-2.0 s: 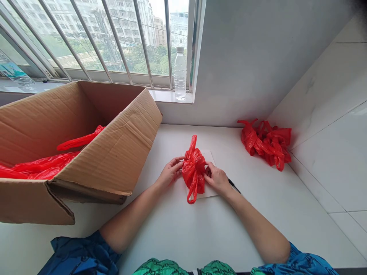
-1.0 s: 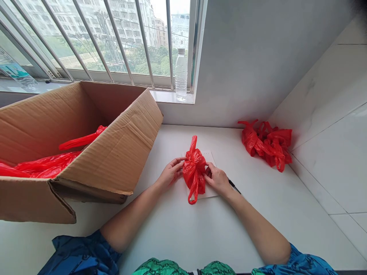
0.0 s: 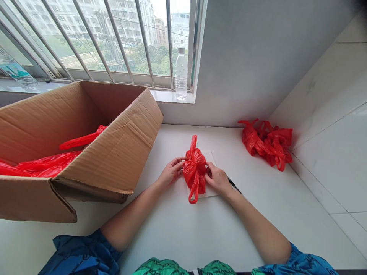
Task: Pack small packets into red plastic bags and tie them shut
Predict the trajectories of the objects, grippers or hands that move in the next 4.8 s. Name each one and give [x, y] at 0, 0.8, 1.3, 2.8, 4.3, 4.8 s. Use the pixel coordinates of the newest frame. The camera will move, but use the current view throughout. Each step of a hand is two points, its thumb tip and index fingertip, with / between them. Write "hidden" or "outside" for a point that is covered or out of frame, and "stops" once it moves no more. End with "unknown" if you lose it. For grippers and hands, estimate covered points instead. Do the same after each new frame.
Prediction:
red plastic bag: [194, 169] [194, 169] [194, 169] [193, 203] hidden hidden
left hand: [185, 162]/[188, 159] [185, 162]/[187, 159] [184, 159]/[187, 158] [196, 198]/[194, 185] unknown
right hand: [207, 174]/[203, 166] [207, 174]/[203, 167] [205, 173]/[202, 168] [199, 188]/[198, 178] [194, 184]/[191, 186] [201, 171]/[198, 170]

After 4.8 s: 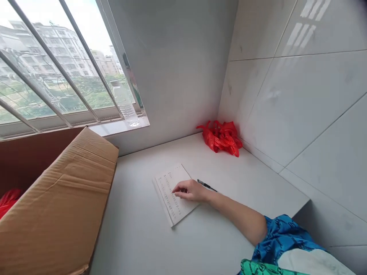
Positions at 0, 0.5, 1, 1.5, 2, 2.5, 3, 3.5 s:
red plastic bag: [211, 138] [211, 140] [210, 141] [164, 194] [169, 190] [172, 190] [170, 191] [170, 193]
right hand: [177, 194]/[174, 195] [203, 152]/[205, 144] [200, 150]/[201, 144] [186, 178]/[185, 183] [183, 195]/[184, 193] [194, 183]/[195, 186] [185, 195]/[182, 194] [192, 183]/[195, 184]

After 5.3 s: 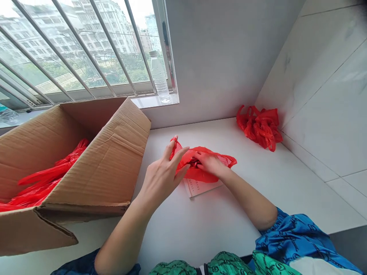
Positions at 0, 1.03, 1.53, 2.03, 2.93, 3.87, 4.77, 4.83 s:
small red packet with round white label: hidden hidden [195, 160] [189, 153] [192, 161] hidden hidden hidden
left hand: [185, 166]/[187, 152] [178, 174]/[181, 150] [184, 167]/[184, 155] [187, 155]/[182, 162] [181, 152]/[186, 153] [179, 157]/[178, 138] [178, 157]/[173, 135] [178, 157]/[174, 135]
right hand: [199, 164]/[194, 162] [207, 156]/[208, 162] [198, 153]/[197, 160] [195, 151]/[192, 158] [195, 162]/[188, 161] unknown

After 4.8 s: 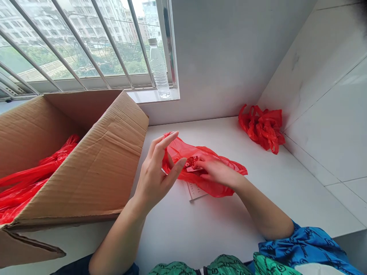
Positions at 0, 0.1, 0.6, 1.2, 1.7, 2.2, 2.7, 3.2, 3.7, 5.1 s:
red plastic bag: [204, 169] [204, 170] [205, 162] [205, 167] [208, 172] [209, 174] [209, 174] [205, 172] [204, 171] [199, 159]
small brown and gold packet: hidden hidden hidden hidden [200, 162] [198, 162] [199, 160] [210, 171] hidden hidden
left hand: [181, 160]/[176, 135] [182, 160]/[177, 135] [183, 162]/[182, 140] [186, 162]/[187, 143] [196, 166]/[186, 175] [193, 162]/[188, 172] [193, 160]/[188, 171] [187, 161]/[191, 164] [173, 163]/[174, 141] [132, 121]/[130, 117]
right hand: [201, 174]/[194, 173] [201, 177]/[195, 177] [220, 162]/[218, 167] [206, 164]/[198, 159] [199, 170]/[192, 148] [202, 158]/[203, 164] [207, 150]/[199, 157] [210, 158]/[218, 168] [234, 154]/[233, 150] [261, 122]/[252, 129]

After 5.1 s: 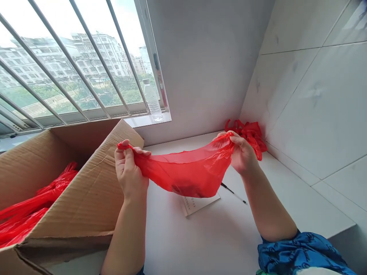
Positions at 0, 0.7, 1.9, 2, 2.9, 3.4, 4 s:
red plastic bag: [186, 171] [193, 187] [191, 188] [192, 189] [193, 188] [194, 187] [190, 206]
left hand: [132, 146]/[130, 143] [193, 168]/[188, 159] [174, 166]/[177, 166] [170, 169]/[170, 161] [189, 184]/[188, 174] [189, 185]/[188, 173] [194, 217]/[187, 191]
right hand: [230, 137]/[226, 143] [186, 159]/[180, 162] [219, 184]/[234, 192] [228, 184]/[231, 190] [190, 186]/[190, 169] [190, 187]/[190, 172] [194, 204]/[199, 207]

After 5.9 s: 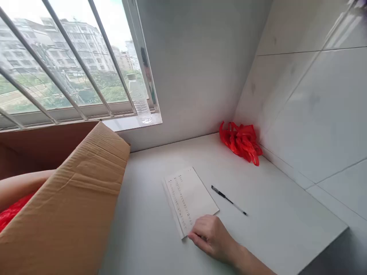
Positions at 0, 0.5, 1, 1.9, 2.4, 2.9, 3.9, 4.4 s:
red plastic bag: [248, 144] [248, 144] [230, 164] [184, 213] [183, 213] [184, 210] stops
right hand: [191, 233]/[197, 243] [252, 140]/[251, 141] unknown

